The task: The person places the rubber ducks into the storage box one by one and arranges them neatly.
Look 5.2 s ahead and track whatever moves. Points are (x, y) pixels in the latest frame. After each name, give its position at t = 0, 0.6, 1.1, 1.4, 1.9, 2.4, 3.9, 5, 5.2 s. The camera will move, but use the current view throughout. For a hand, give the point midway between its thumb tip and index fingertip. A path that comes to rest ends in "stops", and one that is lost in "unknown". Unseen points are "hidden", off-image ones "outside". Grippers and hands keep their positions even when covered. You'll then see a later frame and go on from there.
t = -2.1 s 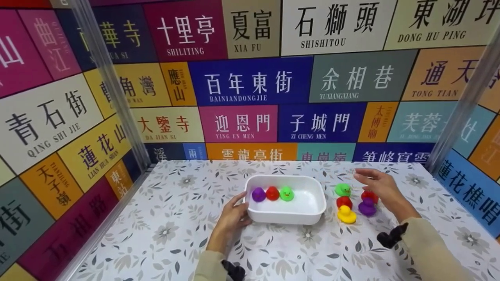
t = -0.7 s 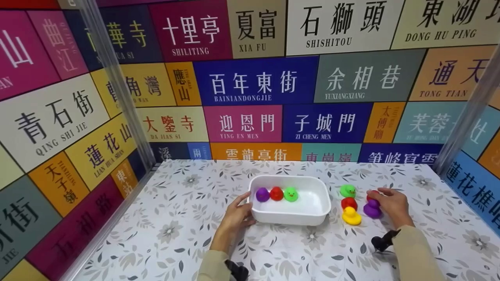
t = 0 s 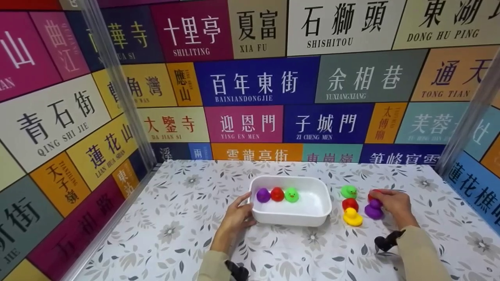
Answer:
red rubber duck: (374, 196) (368, 184) (350, 178) (335, 179) (318, 184) (309, 190) (309, 195) stops
right hand: (378, 188) (374, 174) (355, 169) (342, 170) (324, 177) (315, 182) (314, 188) (336, 178) (343, 178)

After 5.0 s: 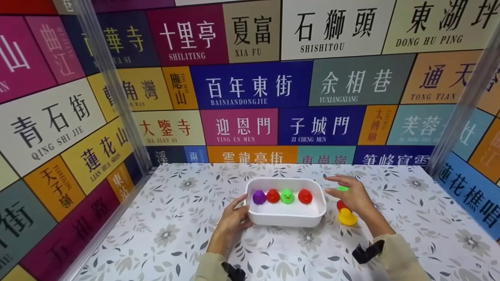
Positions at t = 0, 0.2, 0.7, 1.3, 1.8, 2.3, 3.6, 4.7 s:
right hand: (330, 179) (337, 178) (353, 179) (369, 179) (374, 190) (376, 195) (371, 200) (368, 194)

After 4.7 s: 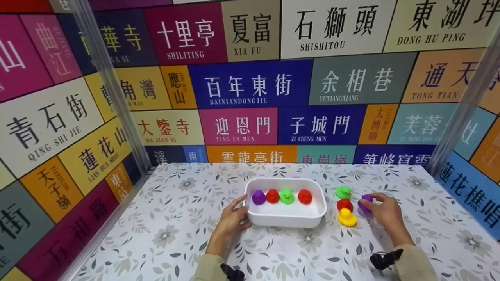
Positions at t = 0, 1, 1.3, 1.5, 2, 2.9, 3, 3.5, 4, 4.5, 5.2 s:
purple rubber duck: (366, 205) (358, 196) (355, 193) (352, 192) (334, 195) (316, 190) (314, 191) (305, 195) (294, 196) (286, 196) (273, 201)
right hand: (369, 194) (361, 188) (360, 184) (357, 184) (338, 188) (320, 184) (318, 184) (309, 188) (297, 190) (290, 191) (278, 195)

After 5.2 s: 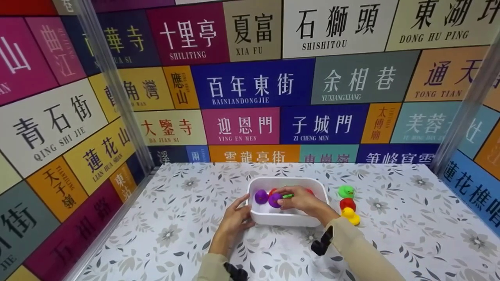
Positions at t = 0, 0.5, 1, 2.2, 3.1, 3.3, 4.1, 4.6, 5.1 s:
purple rubber duck: (276, 200) (267, 204) (262, 206) (259, 208) stops
right hand: (280, 195) (272, 199) (267, 200) (273, 195) (319, 182) (329, 181) (351, 183) (353, 193) (351, 196)

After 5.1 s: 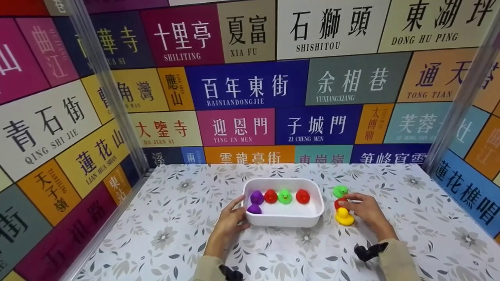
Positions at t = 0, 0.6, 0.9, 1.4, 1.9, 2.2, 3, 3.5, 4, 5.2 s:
red rubber duck: (341, 204) (341, 204) (341, 202) (337, 194) (326, 190) (319, 192) (295, 198) (287, 201) (278, 205) (269, 209)
right hand: (345, 196) (345, 197) (345, 193) (341, 184) (331, 181) (323, 183) (298, 191) (290, 193) (281, 198) (272, 203)

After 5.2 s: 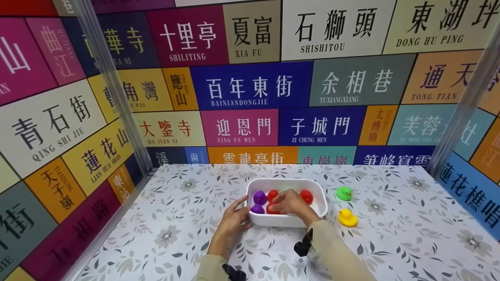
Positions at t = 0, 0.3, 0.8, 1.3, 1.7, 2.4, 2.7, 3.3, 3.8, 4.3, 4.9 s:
green rubber duck: (345, 194) (345, 194) (345, 194) (345, 194) (345, 194) (345, 194) (345, 194) (343, 193) (343, 193) (344, 186) (331, 183)
right hand: (275, 203) (276, 202) (287, 198) (318, 191) (335, 183) (349, 181) (349, 184) (348, 185) (348, 185) (348, 179) (335, 175)

